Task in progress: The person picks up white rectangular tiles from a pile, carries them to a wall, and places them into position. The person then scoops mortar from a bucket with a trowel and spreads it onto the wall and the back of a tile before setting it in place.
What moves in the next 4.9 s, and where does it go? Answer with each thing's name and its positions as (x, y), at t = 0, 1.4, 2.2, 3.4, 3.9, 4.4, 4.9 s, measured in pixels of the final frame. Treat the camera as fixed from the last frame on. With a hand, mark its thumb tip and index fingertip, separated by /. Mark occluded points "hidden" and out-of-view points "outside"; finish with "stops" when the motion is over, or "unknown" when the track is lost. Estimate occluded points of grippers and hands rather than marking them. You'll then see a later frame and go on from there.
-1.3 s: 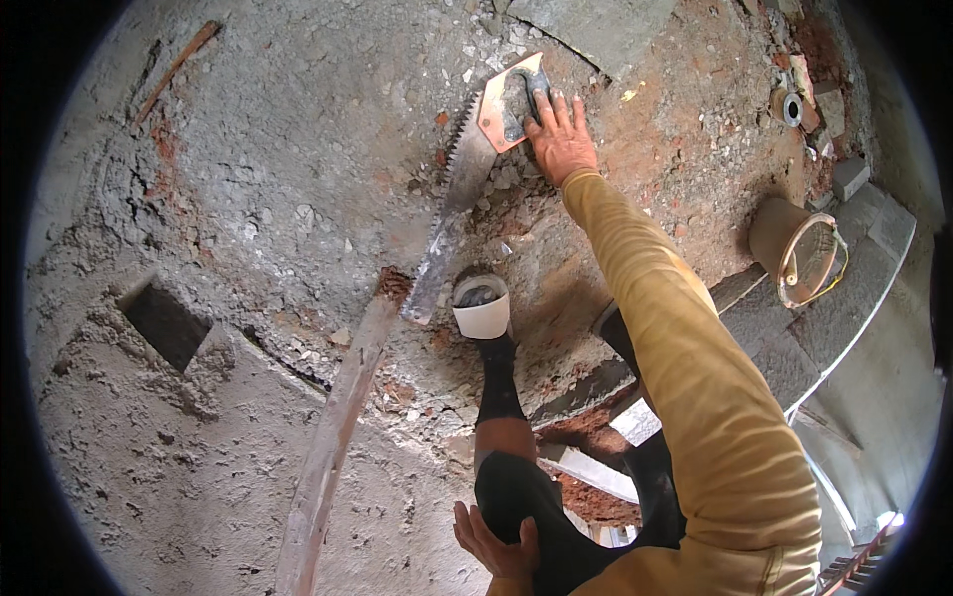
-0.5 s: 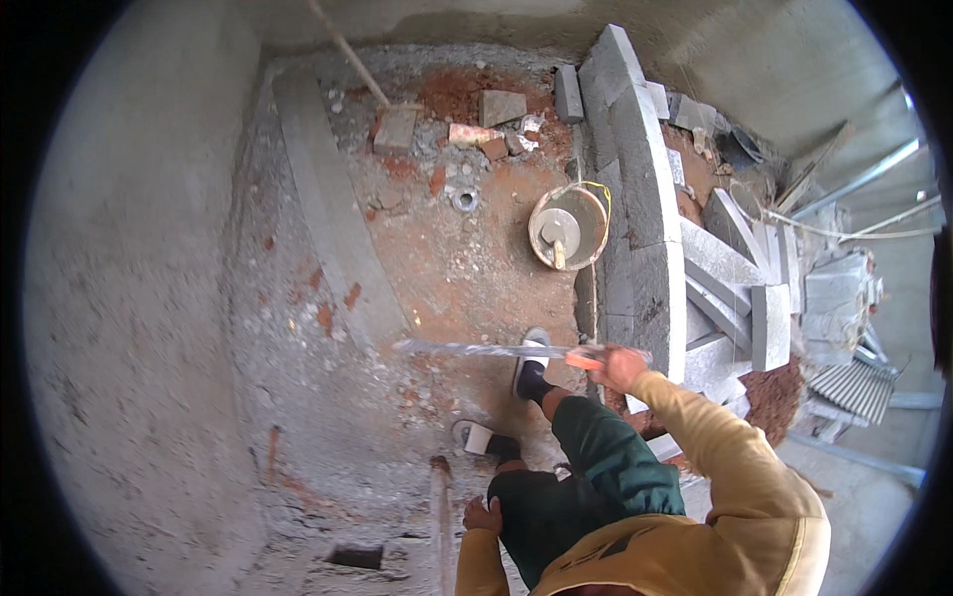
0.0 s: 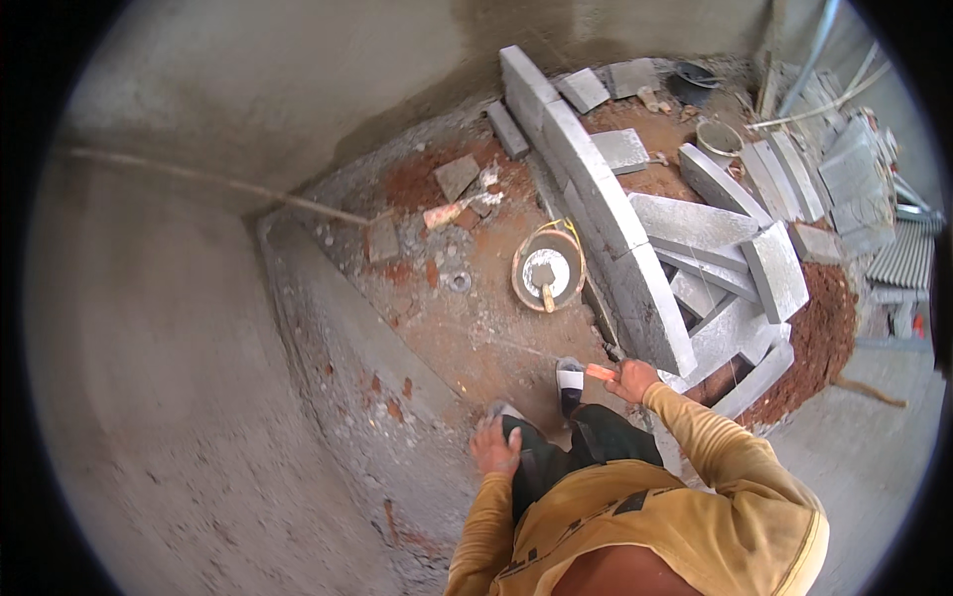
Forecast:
hand saw with orange handle: (573, 365) (480, 233) (355, 191) (423, 219) (399, 211) (424, 237) (426, 225)
tan mortar bucket with yellow handle: (548, 270) (548, 270) (548, 270) (766, 321) (780, 149) (762, 51) (711, 66)
trowel with wooden handle: (545, 285) (545, 285) (545, 285) (741, 342) (793, 185) (800, 88) (702, 83)
left hand: (519, 435)/(498, 418) (501, 224)/(490, 217) (374, 169)/(365, 177) (432, 200)/(420, 200) (402, 189)/(387, 193) (415, 212)/(409, 223) (419, 197)/(403, 227)
right hand: (605, 386)/(622, 379) (646, 278)/(640, 287) (552, 234)/(561, 232) (882, 291)/(873, 325) unknown

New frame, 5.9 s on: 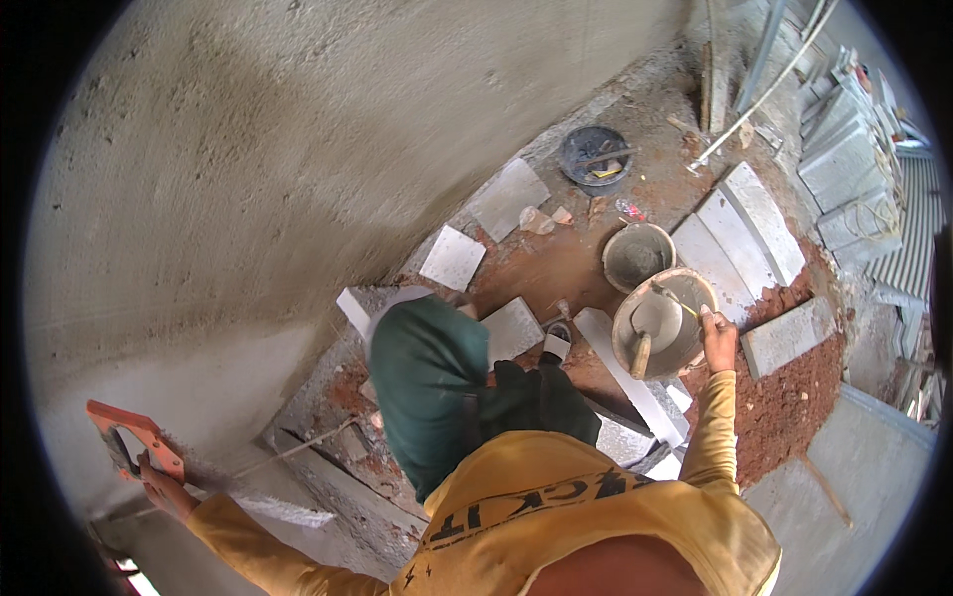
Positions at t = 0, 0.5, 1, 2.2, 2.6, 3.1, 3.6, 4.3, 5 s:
hand saw with orange handle: (176, 469) (295, 268) (413, 224) (545, 453) (571, 494) (530, 472) (510, 363) (541, 180) (512, 181)
tan mortar bucket with yellow handle: (664, 323) (681, 306) (688, 192) (524, 239) (515, 273) stops
trowel with wooden handle: (646, 334) (656, 309) (666, 186) (508, 248) (495, 281) (502, 295) stops
left hand: (140, 458)/(144, 452) (267, 243)/(278, 237) (389, 194)/(397, 188) (501, 443)/(511, 444) (529, 483)/(536, 481) (495, 464)/(494, 462) (477, 377)/(460, 366) (526, 283)/(514, 288) (608, 413)/(610, 418)
right hand: (705, 309)/(704, 332) (742, 285)/(732, 306) (721, 174)/(724, 198) (505, 227)/(522, 232) (501, 276)/(514, 276) (590, 248)/(585, 242) (497, 352)/(488, 339) (550, 169)/(536, 162) (509, 162)/(501, 157)

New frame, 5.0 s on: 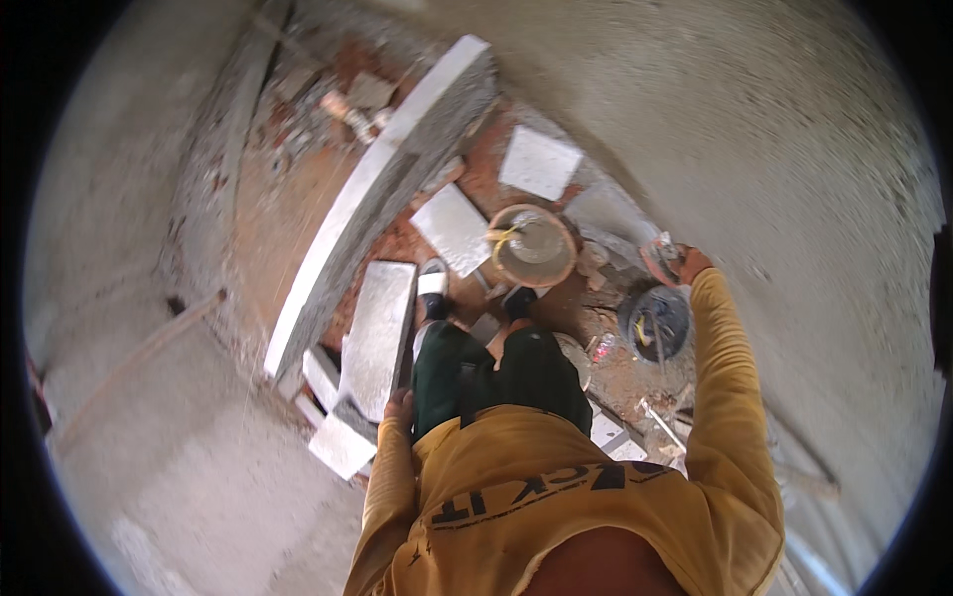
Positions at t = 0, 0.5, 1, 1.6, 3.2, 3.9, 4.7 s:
hand saw with orange handle: (645, 256) (634, 223) stops
trowel with wooden handle: (511, 234) (511, 234) (511, 234) (511, 234) (552, 259) (518, 245) (514, 245)
left hand: (408, 391)/(404, 389) (404, 442)/(399, 441) (405, 385)/(399, 385) (435, 342)/(418, 324) (418, 359)/(406, 338) stops
right hand: (669, 265)/(674, 250) (650, 226)/(663, 215) (612, 298)/(619, 298) (513, 230)/(523, 240) (520, 264)/(541, 269) (506, 263)/(519, 267) (497, 271)/(505, 274)

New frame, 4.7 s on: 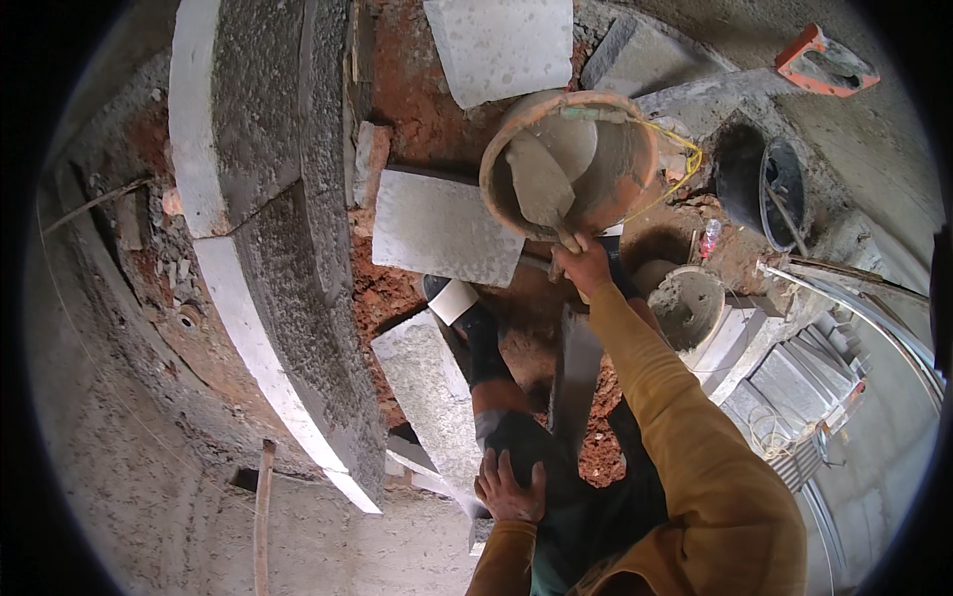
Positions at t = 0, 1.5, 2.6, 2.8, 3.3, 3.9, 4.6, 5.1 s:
tan mortar bucket with yellow handle: (569, 164) (569, 164) (574, 168) (566, 166) (566, 166) (566, 166) (564, 168) (436, 309)
trowel with wooden handle: (542, 186) (316, 103) (548, 195) (575, 181) (299, 129) (245, 217) (665, 23) (583, 85)
left hand: (540, 468)/(504, 453) (517, 451)/(479, 433) (492, 125)/(500, 155) (412, 104)/(416, 88) (399, 398)/(350, 375) (526, 428)/(491, 415) (673, 210)/(650, 210) (498, 329)/(525, 328)
right hand: (553, 248)/(560, 239) (361, 197)/(384, 189) (557, 244)/(565, 239) (580, 256)/(585, 253) (351, 221)/(365, 206) (266, 274)/(283, 289) (742, 98)/(729, 97) (713, 171)/(703, 157)

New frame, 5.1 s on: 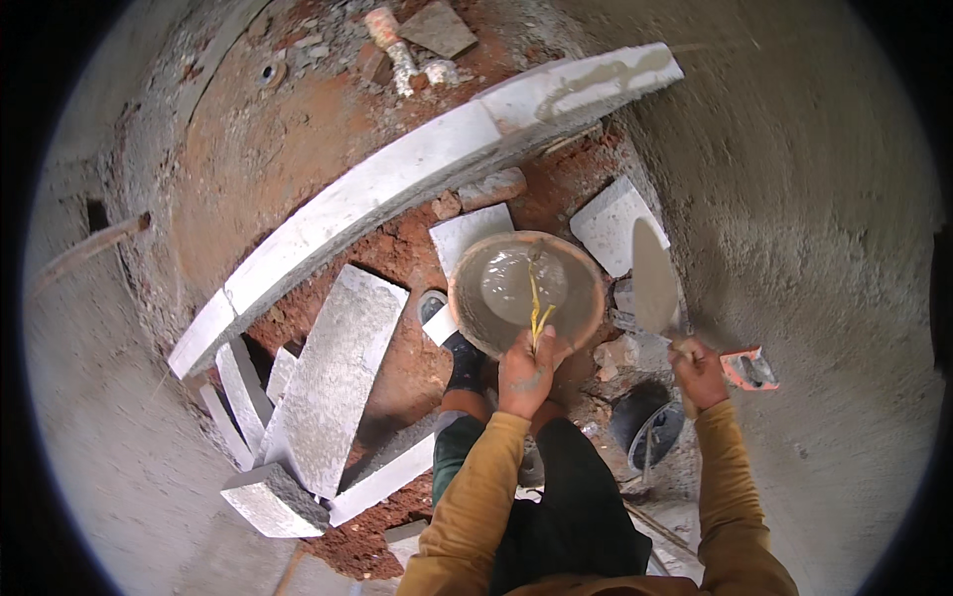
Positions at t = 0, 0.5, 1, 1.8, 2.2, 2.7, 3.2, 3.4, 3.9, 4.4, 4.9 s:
tan mortar bucket with yellow handle: (526, 294) (496, 285) (502, 263) (473, 283) (457, 297) (476, 295) (511, 257) (514, 256) (506, 273) (521, 261) (498, 289)
trowel with wooden handle: (655, 286) (559, 260) (542, 252) (493, 238) (423, 134) (543, 146) (537, 234) (535, 163) (606, 75) (550, 244) (499, 218)
left hand: (550, 330)/(542, 347) (436, 325)/(439, 328) (488, 310)/(491, 311) (463, 342)/(470, 341) (451, 347)/(458, 352) (467, 341)/(472, 346) (497, 307)/(504, 323) (498, 303)/(504, 317) (490, 322)/(494, 323) (508, 311)/(512, 322) (491, 338)/(496, 345)
right hand: (672, 354)/(669, 348) (600, 302)/(611, 288) (587, 253)/(591, 236) (571, 228)/(564, 216) (503, 117)/(491, 99) (624, 161)/(615, 138) (605, 235)/(608, 230) (619, 166)/(615, 160) (688, 97)/(675, 72) (610, 263)/(606, 246) (584, 225)/(584, 216)

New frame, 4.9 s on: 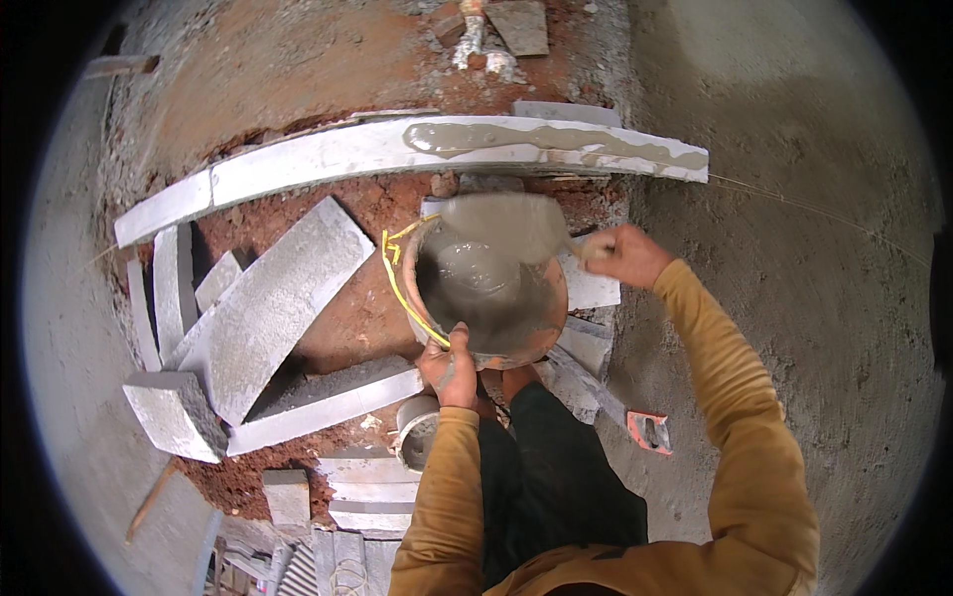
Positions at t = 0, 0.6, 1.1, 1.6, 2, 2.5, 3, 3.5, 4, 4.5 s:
tan mortar bucket with yellow handle: (484, 286) (425, 317) (451, 312) (492, 297) (523, 289) (552, 281) (539, 287) (529, 291) (576, 279) (548, 270)
trowel with wooden handle: (514, 228) (436, 163) (590, 179) (645, 235) (563, 296) (560, 257) (704, 204) (696, 260) (554, 270) (663, 215)
left hand: (460, 326)/(461, 333) (407, 359)/(410, 365) (425, 355)/(424, 352) (463, 333)/(461, 339) (508, 327)/(495, 342) (516, 310)/(506, 325) (505, 312)/(500, 319) (502, 315)/(491, 323) (549, 312)/(536, 327) (515, 294)/(507, 305)
right hand: (583, 267)/(583, 258) (465, 208)/(484, 206) (605, 230)/(614, 234) (661, 300)/(669, 297) (606, 337)/(613, 324) (591, 298)/(602, 288) (676, 243)/(679, 248) (685, 322)/(687, 317) (585, 308)/(592, 296) (654, 265)/(660, 263)

